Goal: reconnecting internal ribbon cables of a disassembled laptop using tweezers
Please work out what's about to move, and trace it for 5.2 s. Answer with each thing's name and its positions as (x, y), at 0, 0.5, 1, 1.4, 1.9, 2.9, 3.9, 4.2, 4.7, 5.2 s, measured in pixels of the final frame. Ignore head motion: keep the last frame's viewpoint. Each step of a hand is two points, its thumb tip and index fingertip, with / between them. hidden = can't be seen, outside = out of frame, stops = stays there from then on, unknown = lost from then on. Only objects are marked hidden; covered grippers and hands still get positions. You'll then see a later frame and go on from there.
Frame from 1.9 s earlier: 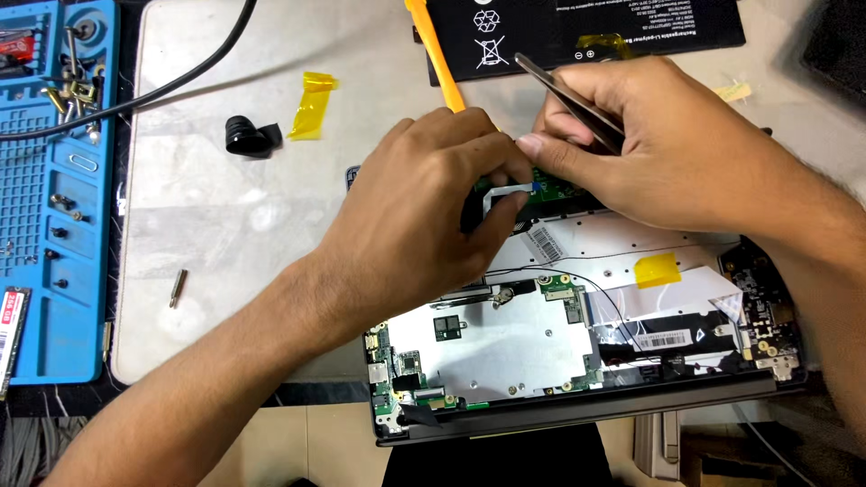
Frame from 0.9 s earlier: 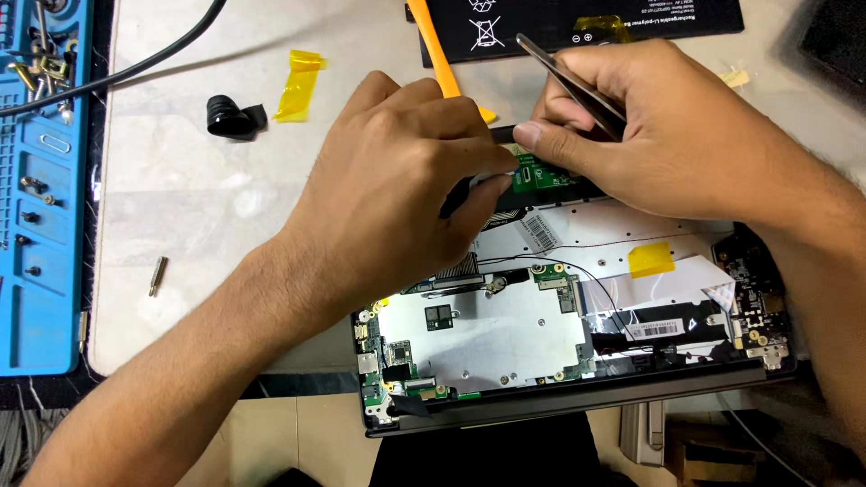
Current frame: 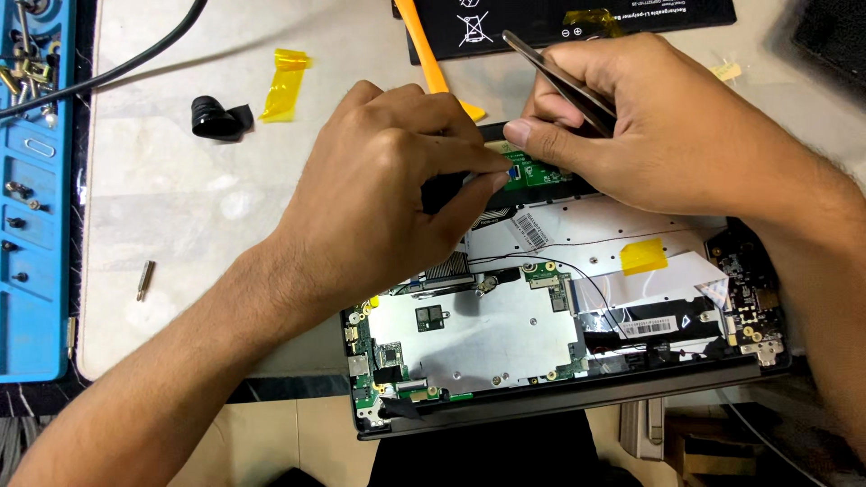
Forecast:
right hand: (506, 131)/(587, 131) (508, 132)/(593, 133) (508, 134)/(591, 132) (508, 133)/(589, 132) (508, 136)/(587, 135) (511, 142)/(592, 136) (516, 159)/(583, 135) (512, 165)/(583, 131) (511, 162)/(584, 135) (513, 155)/(593, 123)

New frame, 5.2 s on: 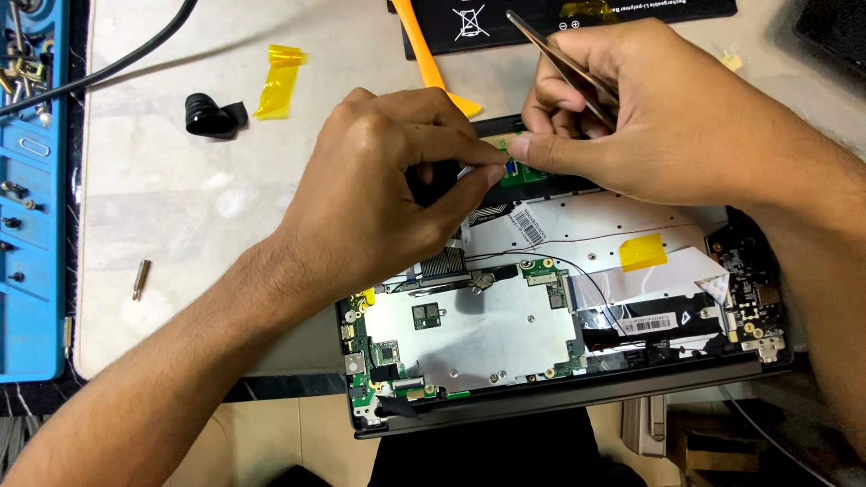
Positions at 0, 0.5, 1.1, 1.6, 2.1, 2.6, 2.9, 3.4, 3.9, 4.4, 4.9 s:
dark metal tweezers: (566, 68) (564, 67) (564, 69) (566, 62) (564, 63) (566, 61) (564, 63) (584, 50) (566, 55) (569, 52) (566, 58)
narrow white ribbon cable with blue tip: (467, 170) (466, 171) (466, 172) (467, 170) (467, 170) (468, 169) (469, 171) (471, 186) (485, 170) (466, 191) (464, 198)
left hand: (498, 167)/(505, 164) (499, 169)/(504, 170) (503, 171)/(503, 170) (505, 170)/(505, 163) (508, 168)/(507, 165) (501, 170)/(507, 162) (499, 178)/(509, 151) (501, 114)/(494, 123) (471, 158)/(497, 139) (467, 226)/(458, 197) (471, 233)/(463, 199)
right hand: (510, 149)/(591, 116) (513, 149)/(590, 117) (511, 150)/(592, 117) (516, 146)/(584, 110) (510, 147)/(587, 109) (510, 155)/(586, 110) (512, 154)/(583, 112) (517, 135)/(598, 97) (509, 142)/(585, 107) stops

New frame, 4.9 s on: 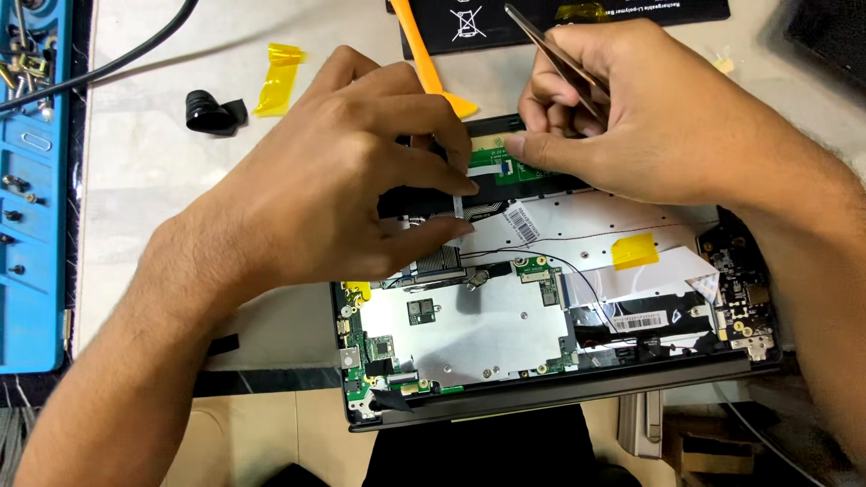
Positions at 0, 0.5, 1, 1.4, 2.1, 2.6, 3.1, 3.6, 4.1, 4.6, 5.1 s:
dark metal tweezers: (560, 62) (566, 100) (558, 140) (567, 156) (547, 158) (543, 152) (555, 105) (552, 101) (547, 98) (543, 98) (540, 99)
narrow white ribbon cable with blue tip: (459, 199) (454, 194) (445, 197) (444, 202) (445, 201) (445, 200) (440, 191) (444, 198) (449, 176) (483, 167) (489, 166)
left hand: (465, 233)/(458, 199) (470, 237)/(475, 181) (472, 230)/(458, 192) (477, 232)/(457, 196) (473, 234)/(457, 203) (476, 233)/(455, 206) (484, 234)/(475, 182) (484, 236)/(467, 186) (481, 199)/(462, 169) (481, 171)/(485, 168) (483, 166)/(485, 162)
right hand: (510, 144)/(585, 109) (519, 156)/(532, 163) (545, 137)/(586, 146) (573, 137)/(561, 169) (579, 139)/(569, 161) (570, 133)/(567, 154) (506, 140)/(575, 134) (498, 144)/(577, 129) stops

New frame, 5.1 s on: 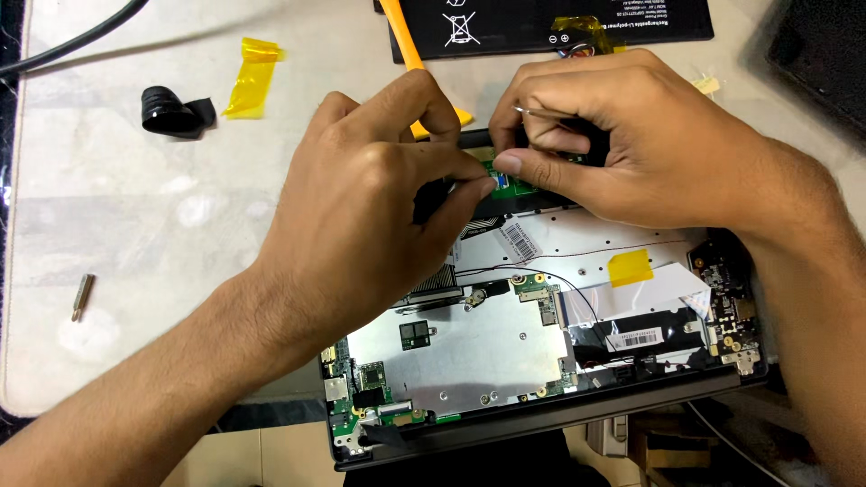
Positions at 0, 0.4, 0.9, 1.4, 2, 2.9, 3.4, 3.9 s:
dark metal tweezers: (548, 114) (549, 114) (549, 113) (550, 108) (555, 104) (562, 85) (597, 57) (578, 135)
narrow white ribbon cable with blue tip: (494, 183) (496, 182) (500, 182) (501, 184) (487, 190) (465, 198) (492, 176) (497, 173)
left hand: (485, 181)/(487, 177) (484, 184)/(489, 181) (486, 177)/(488, 179) (488, 176)/(493, 185) (496, 179)/(496, 185) (489, 144)/(487, 149) (486, 194)/(488, 163) (471, 190)/(484, 173)
right hand: (501, 164)/(594, 148) (501, 163)/(594, 148) (501, 162)/(594, 151) (508, 168)/(594, 151) (512, 177)/(583, 150) (521, 166)/(588, 131) (540, 123)/(632, 111) (567, 151)/(608, 160)

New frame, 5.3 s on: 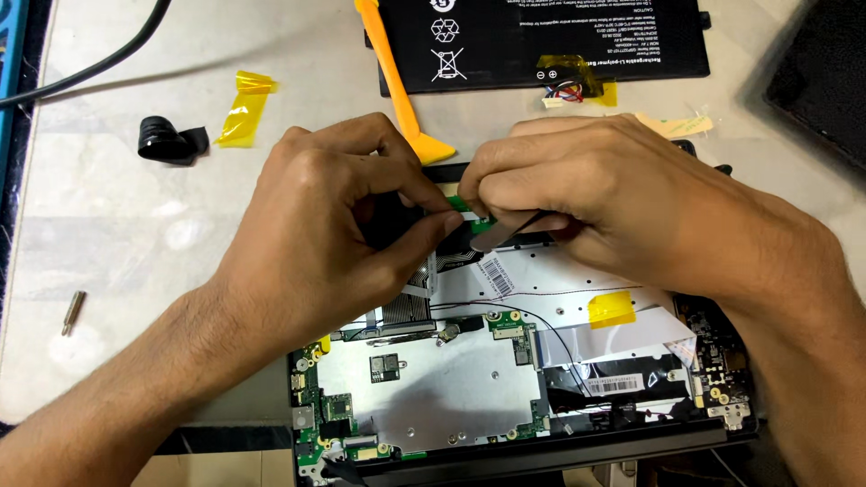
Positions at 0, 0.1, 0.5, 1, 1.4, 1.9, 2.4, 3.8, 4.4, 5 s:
dark metal tweezers: (517, 223) (517, 225) (503, 229) (513, 215) (495, 233) (509, 209) (521, 179) (493, 231) (526, 185) (527, 179)
narrow white ribbon cable with blue tip: (464, 216) (466, 216) (433, 268) (431, 269) (431, 270) (460, 218) (465, 218) (450, 219) stops
left hand: (454, 221)/(451, 217) (454, 221)/(451, 217) (452, 220)/(449, 215) (456, 220)/(451, 213) (457, 218)/(447, 216) (455, 222)/(447, 215) (450, 224)/(449, 215) (445, 231)/(436, 222) (446, 231)/(437, 222) (462, 238)/(439, 219)
right hand: (549, 198)/(527, 223) (526, 202)/(525, 227) (545, 199)/(528, 227) (565, 197)/(555, 209) (540, 211)/(522, 235) (564, 199)/(543, 208) (541, 178)/(562, 198) (527, 210)/(520, 237) (537, 173)/(542, 203) (477, 195)/(576, 195)

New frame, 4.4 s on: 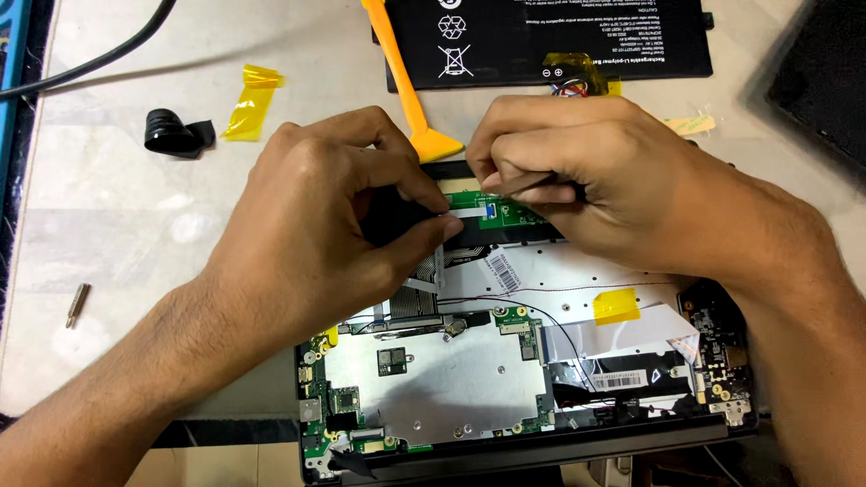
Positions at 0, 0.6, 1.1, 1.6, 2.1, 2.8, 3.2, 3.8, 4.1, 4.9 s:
dark metal tweezers: (534, 180) (537, 174) (536, 174) (541, 172) (539, 172) (539, 172) (536, 173) (538, 168) (536, 163) (540, 155)
narrow white ribbon cable with blue tip: (463, 212) (457, 214) (470, 215) (471, 215) (474, 214) (482, 212) stops
left hand: (454, 226)/(446, 216) (470, 232)/(447, 213) (458, 221)/(446, 213) (464, 219)/(446, 213) (459, 213)/(445, 211) (470, 209)/(455, 213) (470, 214)/(463, 215) (479, 203)/(469, 212) (481, 202)/(476, 211) (485, 200)/(472, 218)
right hand: (545, 168)/(551, 198) (486, 189)/(585, 189) (481, 194)/(583, 194) (482, 196)/(590, 194) (480, 195)/(585, 194) (485, 196)/(581, 193) (482, 194)/(573, 198) (483, 187)/(575, 190) (488, 186)/(574, 189) (521, 185)/(586, 192)

